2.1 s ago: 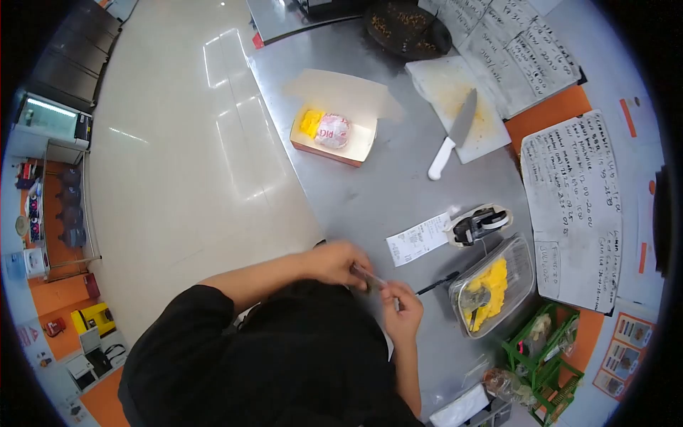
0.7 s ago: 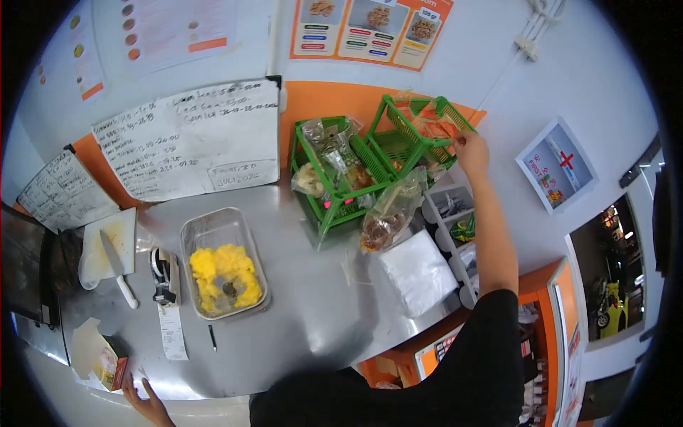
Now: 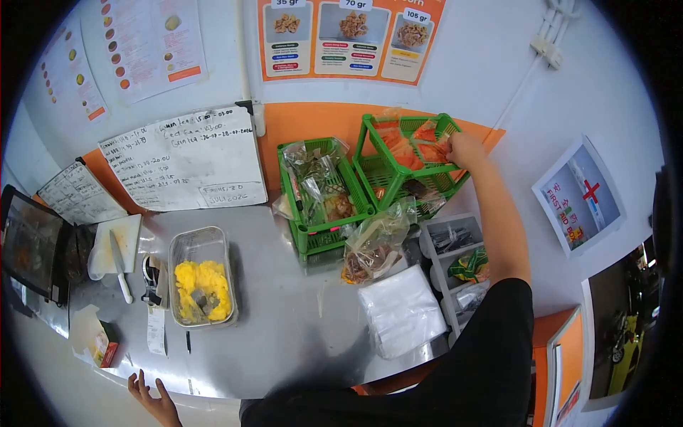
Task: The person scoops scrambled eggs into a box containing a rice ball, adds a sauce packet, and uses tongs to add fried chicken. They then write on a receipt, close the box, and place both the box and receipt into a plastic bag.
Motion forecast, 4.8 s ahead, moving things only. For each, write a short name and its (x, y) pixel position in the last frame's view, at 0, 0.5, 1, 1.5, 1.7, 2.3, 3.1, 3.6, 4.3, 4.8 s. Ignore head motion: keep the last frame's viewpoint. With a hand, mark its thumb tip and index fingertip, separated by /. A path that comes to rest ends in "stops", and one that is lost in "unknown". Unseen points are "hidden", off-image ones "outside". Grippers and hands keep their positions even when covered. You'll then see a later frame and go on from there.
white-handled kitchen knife: (120, 265) (120, 265) (120, 265) (120, 265) (120, 265) (120, 265) (134, 321) (132, 339) (121, 336) (114, 324)
orange sauce packet: hidden hidden (450, 134) (343, 207) (224, 343) (106, 355) (84, 331) (85, 324) (97, 328) (108, 323)
left hand: (154, 383)/(138, 372) (160, 383)/(140, 371) (166, 378)/(144, 364) (229, 358)/(223, 330) (197, 353)/(214, 329) (101, 360)/(104, 349) (83, 338)/(82, 326) (86, 332)/(83, 321) (100, 339)/(93, 324) (106, 333)/(114, 334)
right hand: (450, 156)/(453, 152) (447, 146)/(456, 144) (464, 126)/(466, 133) (358, 192)/(347, 189) (233, 323)/(232, 323) (120, 308)/(122, 293) (155, 354)/(158, 338) (156, 368)/(156, 354) (138, 358)/(135, 343) (137, 351)/(136, 335)

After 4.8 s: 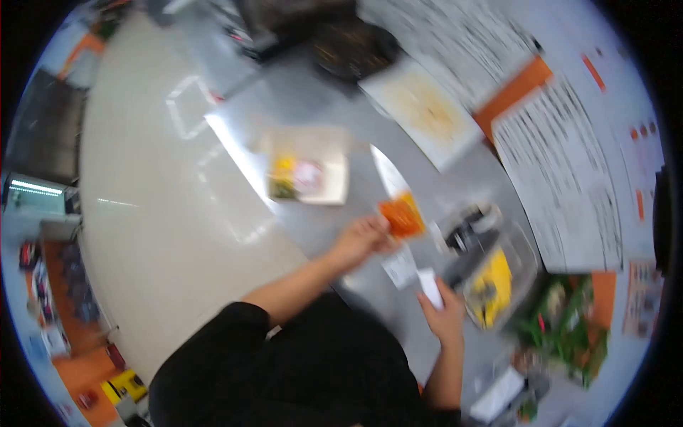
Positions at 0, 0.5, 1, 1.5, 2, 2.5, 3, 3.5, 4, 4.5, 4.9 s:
white-handled kitchen knife: (409, 226) (409, 223) (401, 238) (402, 234) (401, 235) (409, 242) (414, 237) (401, 245) (388, 244) (448, 164) (437, 156)
orange sauce packet: (402, 217) (404, 218) (388, 220) (391, 224) (397, 243) (389, 233) (388, 217) (370, 222) (377, 247) (329, 274) (344, 269)
left hand: (385, 222)/(392, 231) (388, 226)/(389, 240) (375, 229)/(372, 242) (383, 235)/(380, 248) (389, 251)/(384, 262) (383, 248)/(382, 256) (395, 242)/(397, 251) (370, 249)/(364, 258) (374, 275)/(366, 281) (329, 289)/(323, 294) (350, 293)/(337, 295)
right hand: (420, 296)/(434, 279) (417, 292)/(427, 278) (415, 298)/(426, 285) (415, 297)/(425, 281) (417, 300)/(425, 282) (432, 301)/(437, 283) (432, 292)/(442, 270) (436, 311)/(444, 289) (427, 302)/(432, 280) (440, 212)/(442, 213) (408, 219)/(416, 210)

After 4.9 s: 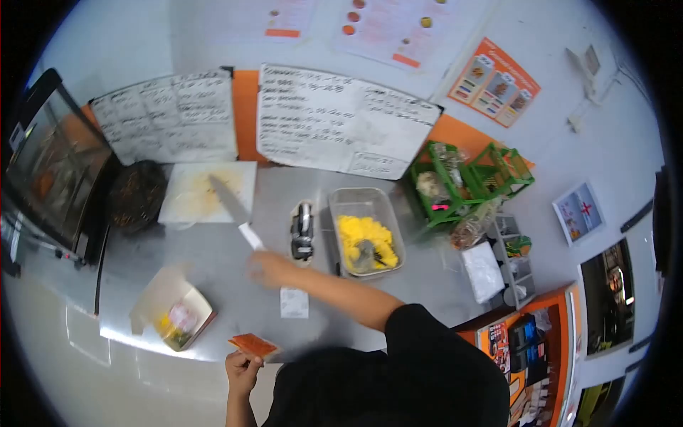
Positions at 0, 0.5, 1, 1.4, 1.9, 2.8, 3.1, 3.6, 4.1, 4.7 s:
orange sauce packet: (254, 346) (348, 302) (382, 294) (371, 316) (268, 368) (183, 335) stops
orange sauce packet: hidden (365, 325) (514, 196) hidden hidden hidden hidden hidden hidden hidden
left hand: (261, 357)/(261, 365) (370, 305)/(366, 320) (406, 291)/(402, 307) (401, 319)/(393, 332) (251, 387)/(248, 386) (164, 390)/(163, 386) (179, 388)/(189, 388) outside (231, 408)/(225, 404) outside
right hand: (252, 276)/(251, 266) (367, 306)/(358, 304) (521, 200)/(522, 201) (450, 250)/(460, 236) (265, 368)/(261, 365) (176, 331)/(168, 329) (218, 320)/(219, 319) (271, 352)/(282, 351) (281, 353)/(284, 348) (269, 365)/(270, 353)

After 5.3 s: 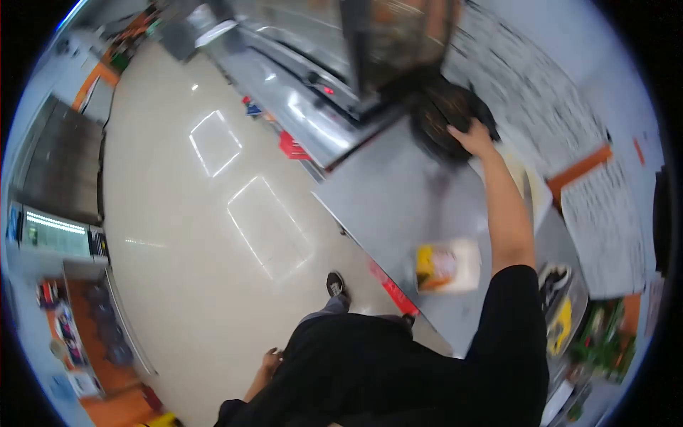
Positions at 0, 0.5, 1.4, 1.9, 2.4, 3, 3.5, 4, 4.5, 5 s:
black tongs: hidden (440, 98) (397, 135) (203, 62) (218, 21) outside outside outside (204, 34) (202, 105)
fried chicken piece: hidden outside outside outside outside outside outside outside (230, 22) (235, 95)
sliding glass warmer door: hidden (253, 9) outside (268, 2) outside outside outside outside outside (289, 0)
left hand: (282, 350)/(276, 346) (234, 268)/(236, 271) (230, 10)/(218, 1) (228, 15)/(229, 1) (225, 62)/(236, 63) (208, 74)/(221, 76) (202, 70)/(214, 71) (204, 61)/(214, 59) (226, 6)/outside outside
right hand: (449, 129)/(467, 117) (457, 128)/(476, 120) (352, 151)/(365, 173) (185, 81)/(188, 70) (199, 41)/(208, 28) (211, 7)/(216, 6) (217, 4)/(223, 5) (221, 6)/(226, 8) (182, 51)/(188, 51) (178, 121)/(185, 127)

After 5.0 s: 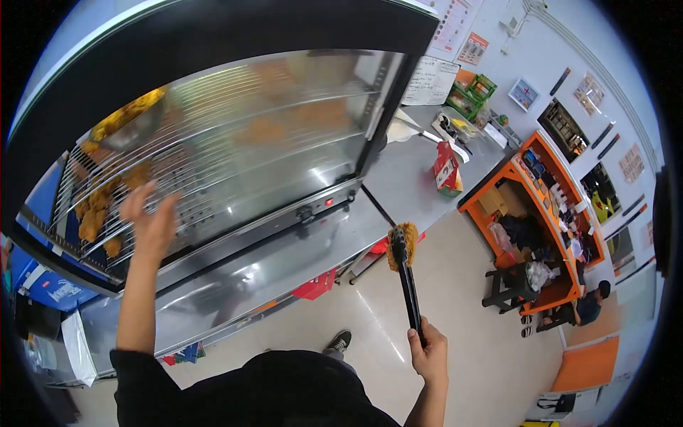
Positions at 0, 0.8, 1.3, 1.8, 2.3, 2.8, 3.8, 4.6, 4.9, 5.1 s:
black tongs: (409, 288) (484, 185) (439, 129) (399, 121) (414, 116) stops
fried chicken piece: (402, 246) (474, 163) (408, 123) (358, 140) stops
black stone pestle: hidden (362, 115) (362, 115) (362, 115) (362, 115) (362, 115) (360, 114) (370, 130) (386, 136) (377, 124)
sliding glass warmer door: (251, 149) (224, 137) hidden hidden hidden hidden hidden hidden hidden hidden
left hand: (168, 202)/(175, 195) (158, 205)/(138, 191) (446, 121)/(443, 109) (421, 214)/(412, 209) (411, 198)/(406, 196) stops
right hand: (414, 331)/(418, 320) (495, 208)/(495, 203) (458, 139)/(454, 129) (418, 126)/(412, 118) (426, 115)/(423, 111) (405, 122)/(403, 118) (379, 124)/(371, 119) (390, 126)/(380, 121) (403, 128)/(394, 125) (391, 116)/(382, 116)

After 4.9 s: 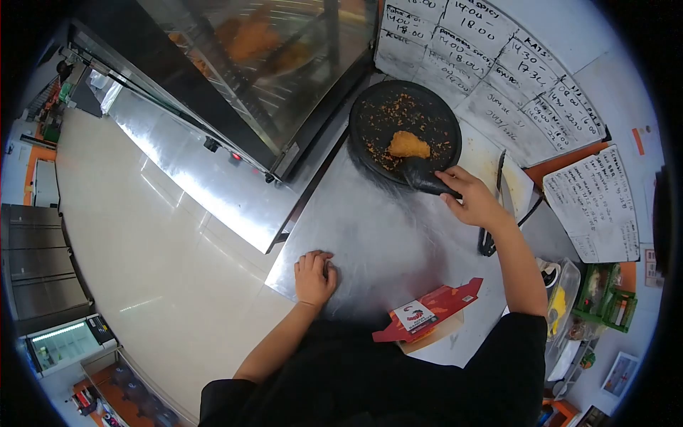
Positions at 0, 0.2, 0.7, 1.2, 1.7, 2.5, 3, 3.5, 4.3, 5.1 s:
red and white takeaway box: (430, 320) (430, 320) (430, 320) (430, 320) (430, 320) (430, 320) (430, 320) (430, 320) (390, 300) (324, 239)
orange sauce packet: hidden hidden hidden hidden hidden hidden hidden hidden (396, 323) (348, 261)
green sauce packet: hidden hidden hidden hidden hidden hidden hidden hidden (384, 334) (335, 275)
black tongs: (506, 205) (506, 205) (506, 205) (506, 205) (506, 205) (506, 205) (506, 205) (506, 205) (509, 207) (454, 184)
black stone pestle: (428, 178) (446, 154) (415, 149) (401, 148) (422, 147) (444, 122) (452, 113) (454, 127) stops
left hand: (328, 266)/(329, 257) (329, 265)/(329, 257) (328, 267)/(327, 257) (328, 265)/(327, 256) (328, 265)/(327, 255) (329, 265)/(328, 255) (329, 265)/(329, 255) (333, 270)/(331, 256) (361, 308)/(358, 300) (289, 270)/(288, 262)
right hand: (446, 196)/(439, 175) (460, 161)/(455, 148) (420, 163)/(435, 145) (405, 167)/(419, 150) (426, 160)/(443, 156) (442, 128)/(458, 123) (457, 134)/(465, 124) (505, 204)/(537, 189) (494, 230)/(524, 224) (466, 222)/(481, 183)

